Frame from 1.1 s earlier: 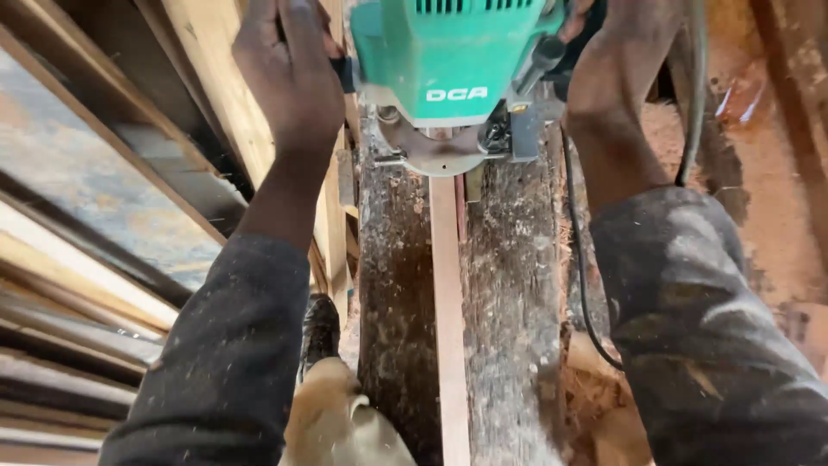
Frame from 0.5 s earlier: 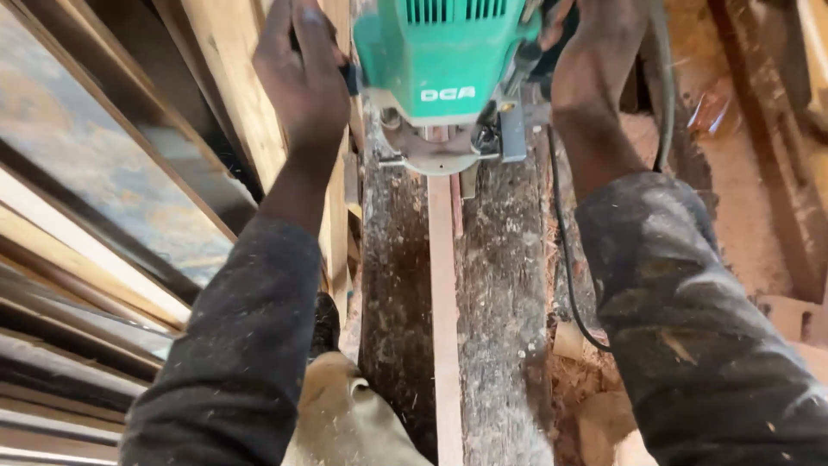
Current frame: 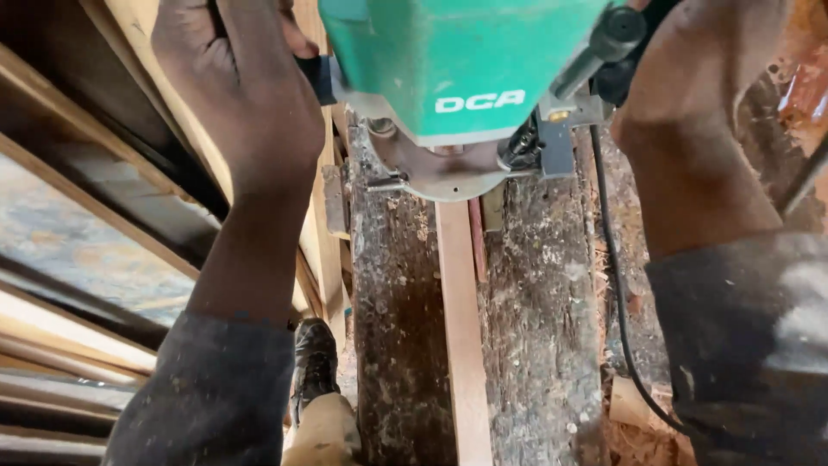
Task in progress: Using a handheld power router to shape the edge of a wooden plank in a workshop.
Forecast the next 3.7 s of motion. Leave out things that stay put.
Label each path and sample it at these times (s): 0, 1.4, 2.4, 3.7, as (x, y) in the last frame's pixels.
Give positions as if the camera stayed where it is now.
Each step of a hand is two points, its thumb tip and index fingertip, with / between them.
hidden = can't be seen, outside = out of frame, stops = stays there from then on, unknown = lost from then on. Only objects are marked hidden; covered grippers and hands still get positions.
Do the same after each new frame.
green DCA power router: (466, 78) (471, 76) (481, 130) (495, 48)
left hand: outside/(285, 43) (235, 4)/(287, 74) (262, 49)/(303, 99) (250, 7)/(223, 39)
right hand: outside outside/(658, 17) outside/(619, 68) (532, 398)/(589, 305)

